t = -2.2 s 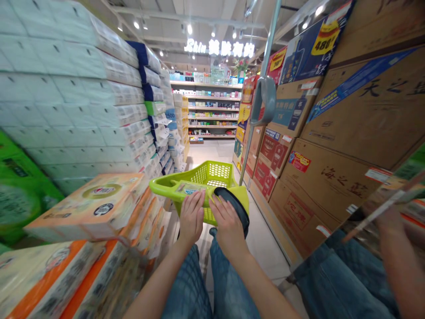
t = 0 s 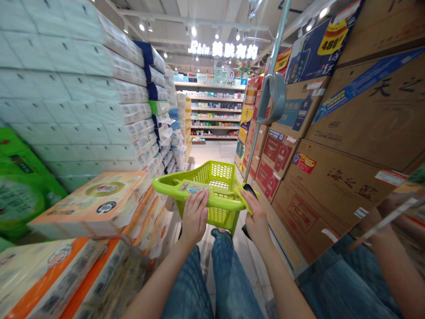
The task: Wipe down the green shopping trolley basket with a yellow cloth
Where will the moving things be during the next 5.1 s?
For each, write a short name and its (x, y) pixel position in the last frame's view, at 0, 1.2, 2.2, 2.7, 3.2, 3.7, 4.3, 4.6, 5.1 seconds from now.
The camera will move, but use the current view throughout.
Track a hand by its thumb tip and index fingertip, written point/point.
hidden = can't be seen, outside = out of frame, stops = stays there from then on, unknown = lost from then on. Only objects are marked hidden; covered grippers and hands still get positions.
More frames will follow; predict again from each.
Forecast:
yellow cloth with dark grey back: (247, 196) (237, 205) (239, 202) (245, 198) (246, 201) (237, 204) (243, 202) (237, 204) (246, 202)
right hand: (251, 216)/(240, 190) (223, 222)/(207, 201) (225, 219)/(212, 197) (247, 215)/(236, 191) (242, 219)/(228, 196) (216, 209)/(209, 195) (247, 214)/(239, 193) (214, 213)/(208, 196) (251, 212)/(240, 193)

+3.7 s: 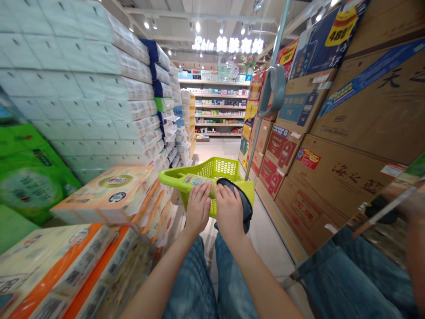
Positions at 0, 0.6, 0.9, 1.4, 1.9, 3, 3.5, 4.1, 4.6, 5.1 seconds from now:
yellow cloth with dark grey back: (239, 195) (244, 194) (239, 195) (247, 194) (238, 195) (246, 189) (237, 193) (238, 194) (249, 194) (247, 190)
right hand: (219, 200)/(212, 187) (248, 205)/(240, 186) (217, 203)/(211, 187) (252, 203)/(242, 185) (222, 208)/(209, 191) (252, 206)/(236, 187) (217, 204)/(210, 188) (220, 202)/(213, 188) (235, 200)/(225, 187) (251, 209)/(238, 186)

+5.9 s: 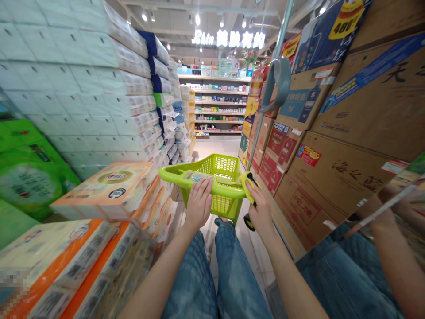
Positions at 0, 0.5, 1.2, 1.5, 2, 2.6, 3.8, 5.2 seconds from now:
green shopping trolley: (211, 177) (211, 175) (213, 176) (211, 178) (213, 176) (212, 178) (214, 175) (226, 183)
yellow cloth with dark grey back: (248, 188) (238, 191) (236, 191) (249, 188) (237, 192) (253, 192) hidden (239, 190)
left hand: (210, 197)/(212, 180) (208, 196)/(212, 180) (208, 196)/(212, 180) (209, 197)/(213, 180) (209, 196)/(212, 180) (208, 196)/(212, 179) (201, 168)/(203, 165) (191, 163)/(188, 156)
right hand: (254, 206)/(245, 182) (225, 207)/(212, 190) (221, 205)/(209, 190) (251, 205)/(239, 185) (220, 204)/(211, 188) (240, 201)/(232, 182) (230, 184)/(221, 172) (246, 191)/(238, 173)

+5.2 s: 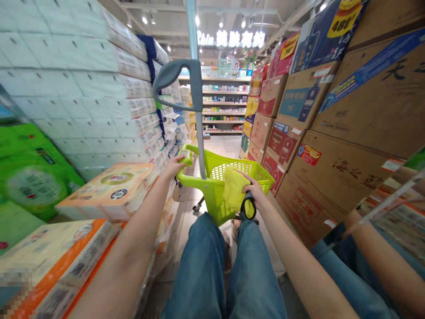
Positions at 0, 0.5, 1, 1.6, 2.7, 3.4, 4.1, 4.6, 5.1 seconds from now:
green shopping trolley: (224, 183) hidden hidden (220, 189) (220, 189) (220, 189) (215, 186) (218, 192) (218, 192)
yellow cloth with dark grey back: (238, 190) (248, 187) (245, 189) (237, 191) (230, 209) (237, 227) (228, 209) (196, 126) (195, 162)
right hand: (244, 190)/(237, 172) (254, 188)/(251, 170) (251, 190)/(249, 170) (245, 192)/(241, 170) (231, 232)/(236, 229) (236, 210)/(241, 216) (223, 201)/(220, 195) (199, 136)/(185, 124) (191, 177)/(172, 174)

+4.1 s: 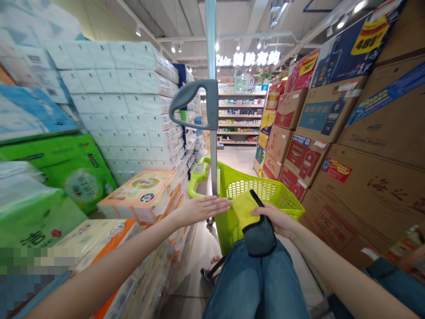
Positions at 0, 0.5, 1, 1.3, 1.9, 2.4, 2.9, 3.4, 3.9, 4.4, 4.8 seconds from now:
green shopping trolley: (242, 197) (243, 204) (243, 204) (241, 203) (244, 202) (243, 201) (242, 203) stops
yellow cloth with dark grey back: (253, 222) (229, 140) (221, 172) (222, 144) (222, 140) (223, 140) (223, 141) (222, 150) (222, 156) (223, 172) (221, 172)
right hand: (248, 213)/(244, 207) (231, 149)/(220, 139) (216, 187)/(200, 182) (219, 162)/(201, 157) (219, 157)/(200, 153) (218, 156)/(201, 150) (220, 157)/(203, 151) (220, 164)/(203, 160) (219, 170)/(202, 168) (220, 183)/(204, 182) (219, 182)/(204, 178)

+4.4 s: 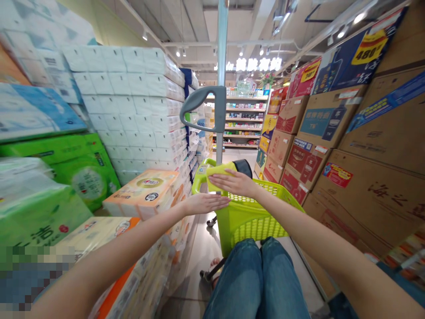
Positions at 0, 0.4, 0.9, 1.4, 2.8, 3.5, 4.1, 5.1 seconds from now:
yellow cloth with dark grey back: (227, 173) (225, 174) (226, 158) (226, 148) (225, 175) (225, 162) (225, 161) (222, 169)
right hand: (224, 184)/(209, 182) (223, 183)/(210, 179) (222, 170)/(209, 163) (222, 162)/(210, 154) (222, 183)/(209, 181) (222, 174)/(208, 171) (223, 173)/(208, 171) (219, 180)/(207, 175)

